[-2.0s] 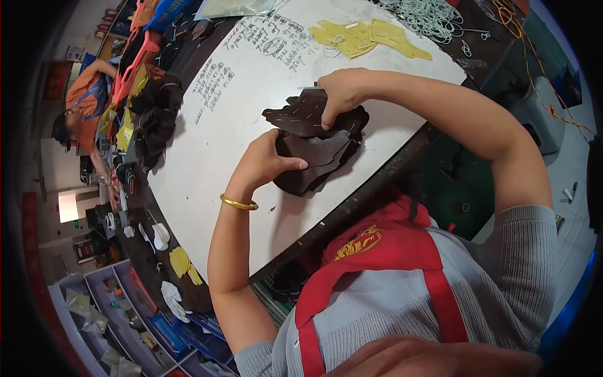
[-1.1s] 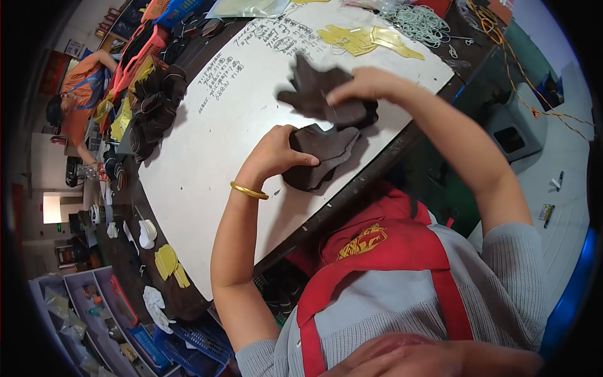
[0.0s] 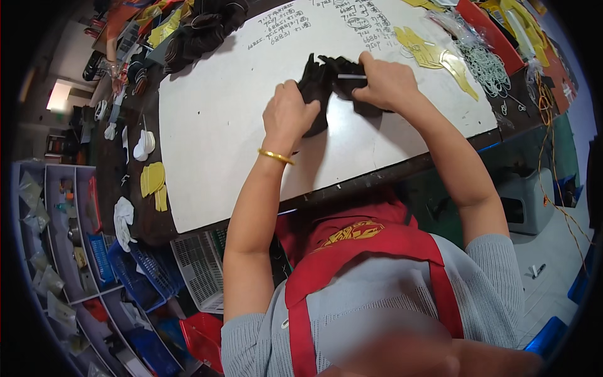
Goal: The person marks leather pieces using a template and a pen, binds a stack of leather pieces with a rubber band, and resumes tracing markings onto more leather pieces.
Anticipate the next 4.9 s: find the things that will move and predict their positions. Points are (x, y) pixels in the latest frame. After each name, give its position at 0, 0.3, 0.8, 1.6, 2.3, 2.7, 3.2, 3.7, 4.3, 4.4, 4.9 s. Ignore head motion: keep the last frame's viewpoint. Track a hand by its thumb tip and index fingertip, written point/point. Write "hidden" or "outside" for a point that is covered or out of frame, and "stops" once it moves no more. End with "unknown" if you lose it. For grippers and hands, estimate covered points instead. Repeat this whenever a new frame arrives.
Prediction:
stack of dark leather pieces: (332, 90) (330, 89) (339, 113) (315, 82) (323, 84) (317, 89) (328, 93) (296, 72) (303, 73) (298, 74) (296, 77)
thin silver marking pen: (351, 76) (338, 72) (345, 82) (372, 70) (365, 55) (361, 46) (346, 40) (357, 64) stops
left hand: (313, 104)/(292, 92) (323, 96)/(314, 86) (333, 139)/(328, 69) (323, 114)/(283, 60) (331, 125)/(287, 61) (321, 133)/(273, 72) (333, 120)/(298, 71) (300, 78)/(304, 74) (320, 104)/(267, 59) (315, 102)/(263, 60) (304, 98)/(272, 63)
right hand: (359, 94)/(372, 68) (327, 80)/(348, 66) (336, 92)/(332, 73) (360, 53)/(347, 52) (339, 32)/(328, 24) (333, 51)/(317, 53) (323, 52)/(310, 57) (338, 22)/(339, 20) (333, 38)/(321, 48) (334, 38)/(319, 51) (356, 37)/(358, 32)

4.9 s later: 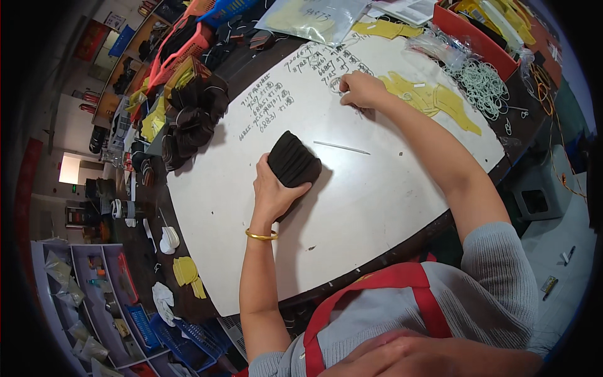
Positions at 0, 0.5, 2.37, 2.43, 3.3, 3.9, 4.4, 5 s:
stack of dark leather pieces: (294, 165) (281, 175) (296, 276) (284, 282) (314, 237) (329, 237) (304, 254) (328, 242)
pale rubber band: hidden hidden (324, 295) (305, 294) (320, 277) (329, 264) (318, 274) (335, 271)
left hand: (308, 186)/(267, 154) (263, 200)/(280, 164) (305, 274)/(316, 247) (283, 283)/(311, 251) (315, 245)/(313, 222) (310, 260)/(340, 215) (275, 276)/(311, 223) (304, 269)/(337, 218)
right hand: (342, 98)/(343, 89) (315, 157)/(316, 154) (310, 192)/(290, 199) (349, 213)/(310, 191) (393, 105)/(398, 98) (351, 211)/(346, 201) (367, 219)/(356, 205) (349, 206)/(351, 204)

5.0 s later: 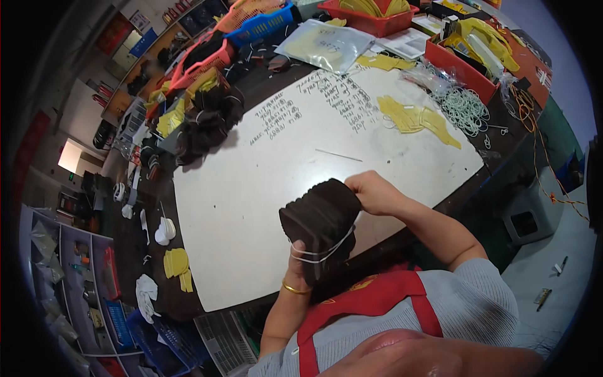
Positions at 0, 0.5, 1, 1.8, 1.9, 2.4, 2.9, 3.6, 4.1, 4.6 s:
stack of dark leather pieces: (320, 224) (320, 210) (291, 225) (320, 256) (320, 265) (317, 227) (316, 220) (325, 221) stops
thin silver marking pen: (339, 156) (339, 156) (339, 156) (339, 156) (339, 156) (332, 148) (319, 195) (343, 211) (349, 232) (350, 232)
pale rubber band: (325, 253) (313, 250) (302, 247) (317, 255) (320, 258) (310, 231) (310, 226) (318, 229) (318, 230) (320, 234)
pale rubber band: hidden (299, 228) (304, 250) (315, 230) (302, 228) (312, 226) (313, 223) (320, 230) (320, 230) (323, 237)
left hand: (298, 241)/(329, 209) (324, 229)/(304, 198) (253, 234)/(296, 205) (310, 234)/(328, 223) (326, 241)/(333, 226) (322, 224)/(303, 207) (330, 230)/(303, 200) (342, 251)/(295, 211) (334, 249)/(292, 213) (334, 252)/(314, 225)
right hand: (340, 198)/(342, 198) (341, 239)/(323, 239) (350, 174)/(343, 158) (342, 251)/(305, 223) (339, 250)/(311, 236) (341, 144)/(342, 138) (331, 229)/(312, 205) (342, 239)/(330, 217) (353, 236)/(335, 222) (351, 239)/(335, 221)

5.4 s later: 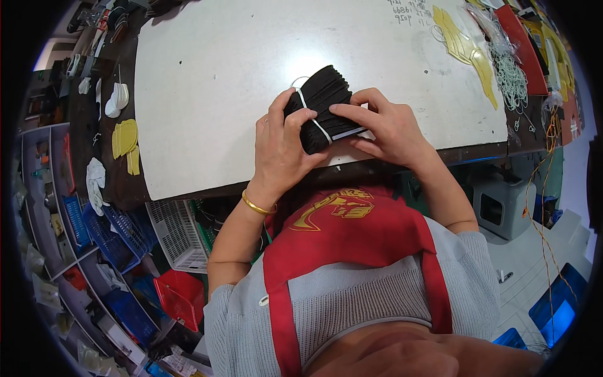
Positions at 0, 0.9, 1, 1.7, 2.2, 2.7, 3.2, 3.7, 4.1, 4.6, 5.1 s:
stack of dark leather pieces: (325, 108) (322, 127) (323, 129) (325, 128) (296, 132) (189, 245) hidden hidden hidden hidden hidden
thin silver marking pen: (350, 133) (390, 114) (384, 115) (388, 140) (411, 121) (462, 145) (487, 160) (495, 161) (480, 122) (415, 27) hidden
pale rubber band: (317, 123) (315, 121) (316, 122) (319, 121) (290, 132) (184, 247) hidden hidden hidden hidden hidden
pale rubber band: (320, 127) (318, 123) (319, 123) (322, 123) (292, 133) hidden hidden hidden hidden hidden hidden
left hand: (324, 149)/(313, 110) (330, 144)/(306, 103) (333, 146)/(306, 104) (329, 146)/(308, 101) (293, 152)/(276, 112) (186, 242)/(184, 242) (222, 187)/(214, 181) (279, 203)/(272, 184) (308, 228)/(305, 210) (236, 94)/(243, 86) outside
right hand: (354, 142)/(337, 109) (372, 107)/(361, 110) (360, 116)/(355, 116) (358, 131)/(362, 127) (453, 104)/(416, 114) (396, 100)/(375, 92) (488, 158)/(480, 142) (482, 157)/(475, 144) (503, 285)/(495, 279) (391, 46)/(383, 50) outside

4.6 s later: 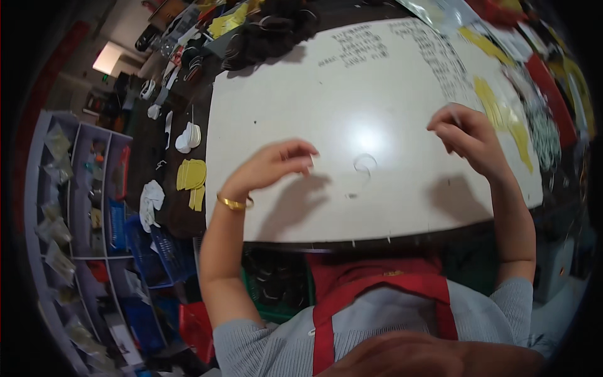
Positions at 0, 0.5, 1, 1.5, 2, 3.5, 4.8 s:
thin silver marking pen: (455, 116) hidden hidden hidden (331, 20) (363, 19) outside
banded bundle of brown leather pieces: hidden (277, 25) (304, 23) (371, 34) (396, 13) stops
banded bundle of brown leather pieces: hidden hidden hidden (301, 17) (314, 20) (332, 25) hidden
left hand: (308, 164)/(313, 156) (273, 58)/(275, 57) (294, 18)/(292, 15) (322, 51)/(325, 46) (312, 25)/(296, 37) (343, 24)/(319, 25) (319, 45)/(320, 46)
right hand: (437, 132)/(431, 135) (281, 25)/(289, 13) (324, 19)/(317, 31) (391, 19)/(399, 22) (313, 28)/(325, 28) (345, 23)/(346, 29) (296, 14)/(309, 1)

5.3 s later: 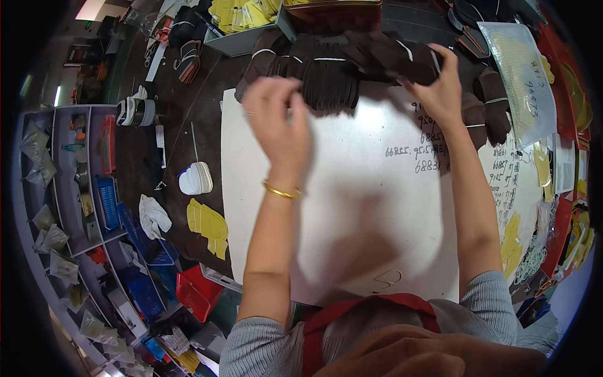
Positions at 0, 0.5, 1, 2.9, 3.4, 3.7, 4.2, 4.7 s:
thin silver marking pen: (418, 66) (443, 147) (389, 237) (384, 305) (386, 309) (421, 302) (416, 273) (471, 248)
thick banded bundle of brown leather pieces: (396, 57) (396, 111) (401, 110) stops
bundle of curved brown leather pieces: (259, 61) (240, 86) (353, 256) (383, 298) (390, 296) (407, 226) (417, 250) (407, 249)
small stack of brown leather pieces: hidden hidden hidden hidden hidden (416, 296) (394, 269) (401, 254)
pale rubber band: (263, 52) (244, 61) (353, 242) (449, 286) stops
left hand: (301, 97)/(292, 81) (228, 114)/(229, 93) (350, 267)/(362, 233) (371, 294)/(382, 276) (381, 289)/(391, 270) (389, 221)/(403, 200) (393, 277)/(396, 258) (393, 268)/(407, 264)
right hand: (403, 79)/(429, 47) (409, 145)/(413, 121) (374, 244)/(373, 234) (397, 299)/(383, 299) (399, 304)/(393, 304) (428, 296)/(423, 299) (413, 281)/(416, 260) (466, 254)/(473, 244)

